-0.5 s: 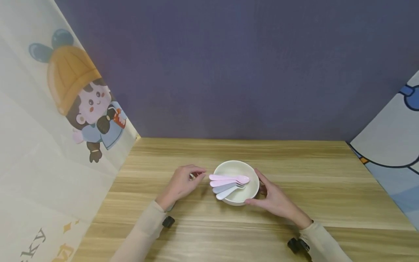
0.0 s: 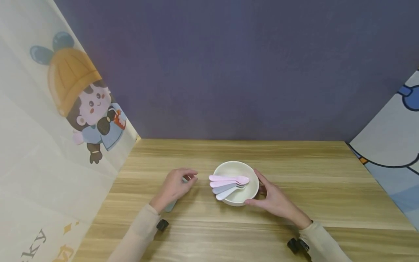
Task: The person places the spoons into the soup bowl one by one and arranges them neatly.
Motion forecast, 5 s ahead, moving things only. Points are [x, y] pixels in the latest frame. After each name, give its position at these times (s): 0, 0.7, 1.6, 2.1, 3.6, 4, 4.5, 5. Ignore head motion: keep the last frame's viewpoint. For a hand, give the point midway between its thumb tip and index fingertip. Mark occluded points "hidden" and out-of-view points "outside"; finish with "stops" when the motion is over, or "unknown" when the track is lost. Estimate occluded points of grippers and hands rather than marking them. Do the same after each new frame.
light blue plastic spoon: [179, 194] [179, 193] [179, 192] [179, 190] [181, 184] [182, 183] [185, 180] [186, 179]
left hand: [198, 177] [186, 185] [183, 193] [182, 193] [182, 186] [184, 185] [186, 182] [188, 181]

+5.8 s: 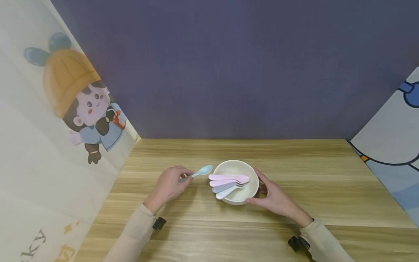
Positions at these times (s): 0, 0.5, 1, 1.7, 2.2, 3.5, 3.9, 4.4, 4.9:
light blue plastic spoon: [193, 175] [202, 174] [208, 173] [214, 173] [219, 173] [227, 172] [230, 172] stops
left hand: [195, 177] [203, 177] [209, 175] [214, 174] [218, 174] [227, 174] stops

